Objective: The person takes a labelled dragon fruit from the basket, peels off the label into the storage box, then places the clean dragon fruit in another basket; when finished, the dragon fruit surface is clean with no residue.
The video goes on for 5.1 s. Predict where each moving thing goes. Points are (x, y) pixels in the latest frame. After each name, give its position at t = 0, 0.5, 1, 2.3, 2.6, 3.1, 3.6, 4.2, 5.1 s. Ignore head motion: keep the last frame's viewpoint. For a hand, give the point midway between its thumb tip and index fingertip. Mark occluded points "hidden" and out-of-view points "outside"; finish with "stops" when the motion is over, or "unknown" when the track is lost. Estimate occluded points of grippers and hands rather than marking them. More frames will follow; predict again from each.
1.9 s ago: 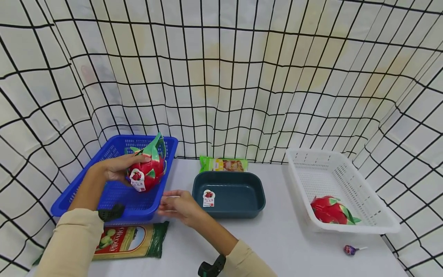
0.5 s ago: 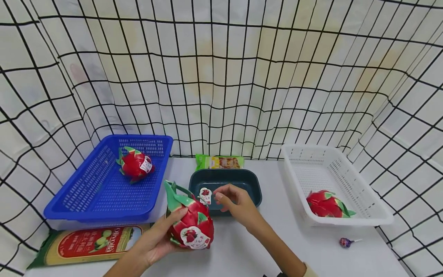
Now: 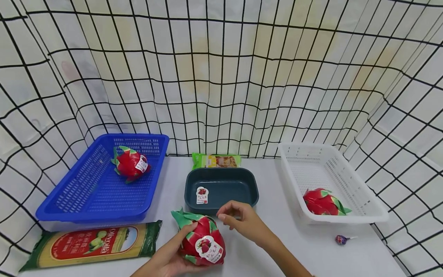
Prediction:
red dragon fruit with green leaves: (203, 239) (213, 235) (214, 231) stops
white fruit label with red picture: (209, 249) (227, 240) (228, 237) (228, 239) (228, 240) (230, 241) (230, 239) (231, 240) (235, 226)
left hand: (183, 229) (193, 226) (192, 217) stops
right hand: (210, 214) (213, 220) (216, 224) (217, 230) (218, 232) (221, 232) (219, 227) (225, 232) (228, 212)

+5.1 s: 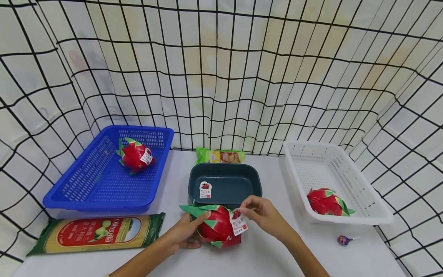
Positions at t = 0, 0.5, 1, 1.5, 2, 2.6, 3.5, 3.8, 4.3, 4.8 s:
white fruit label with red picture: (238, 222) (229, 177) (222, 181) (216, 185) (218, 186) (223, 190) stops
right hand: (232, 208) (225, 174) (217, 177) (213, 181) (214, 184) (218, 186) (214, 184) (214, 188) (213, 189) (232, 168)

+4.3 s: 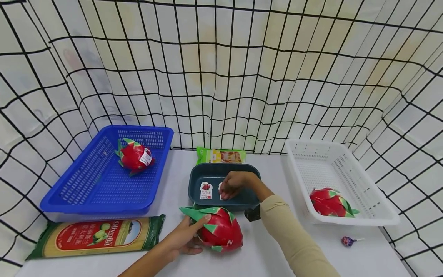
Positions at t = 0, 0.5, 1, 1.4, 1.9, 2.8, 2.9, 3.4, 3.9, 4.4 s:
red dragon fruit with green leaves: (220, 229) (221, 231) (226, 233) (227, 233) (229, 235) (258, 194) (271, 189) (315, 173) (322, 168) (322, 172)
left hand: (196, 214) (197, 221) (206, 217) (209, 216) (212, 222) (244, 177) (259, 173) (302, 161) (309, 158) (310, 165)
right hand: (214, 190) (233, 169) (308, 150) (364, 175) (371, 191) stops

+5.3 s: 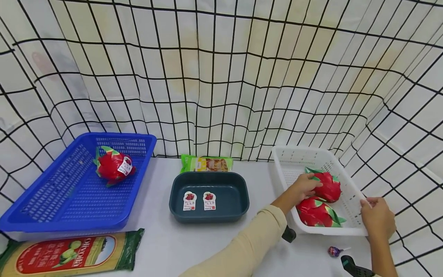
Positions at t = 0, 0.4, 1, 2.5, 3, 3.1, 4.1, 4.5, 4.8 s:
left hand: (308, 179) (310, 181) (308, 187) (304, 185) (282, 201) (267, 198) (138, 154) (96, 138) (89, 148)
right hand: (358, 199) (358, 200) (358, 200) (357, 200) (358, 201) (359, 201) (337, 186) (223, 187) (162, 201)

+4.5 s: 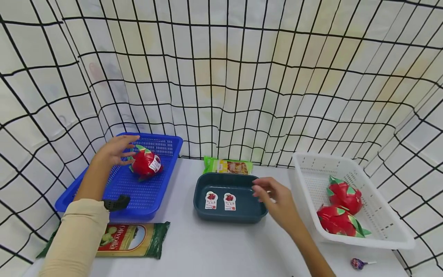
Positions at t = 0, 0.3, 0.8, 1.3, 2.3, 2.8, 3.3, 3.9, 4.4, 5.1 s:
red dragon fruit with green leaves: (145, 163) (145, 163) (146, 165) (143, 168) (140, 168) (136, 168) (139, 158) (147, 152) (160, 162) (186, 215)
white fruit label with red picture: (155, 164) (155, 164) (155, 164) (151, 168) (144, 168) (140, 167) (142, 159) (150, 155) (162, 173) (188, 228)
left hand: (133, 137) (126, 146) (138, 147) (140, 153) (132, 163) (129, 161) (129, 151) (136, 144) (146, 154) (164, 196)
right hand: (246, 186) (190, 196) (159, 200) (154, 200) (152, 199) (151, 200) (151, 200) (151, 200) (161, 197) (207, 197)

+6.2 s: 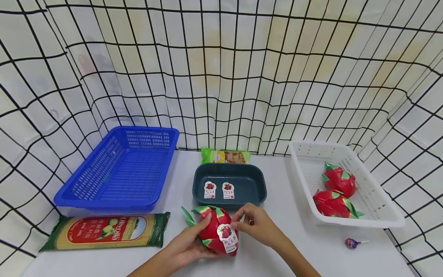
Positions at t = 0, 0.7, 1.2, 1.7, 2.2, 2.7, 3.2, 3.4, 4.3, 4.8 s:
white fruit label with red picture: (228, 239) (229, 238) (228, 238) (228, 240) (228, 241) (231, 242) (230, 242) (231, 242) (235, 221) (243, 188)
right hand: (223, 222) (216, 224) (214, 224) (216, 226) (217, 229) (221, 231) (221, 228) (223, 231) (229, 210) (236, 182)

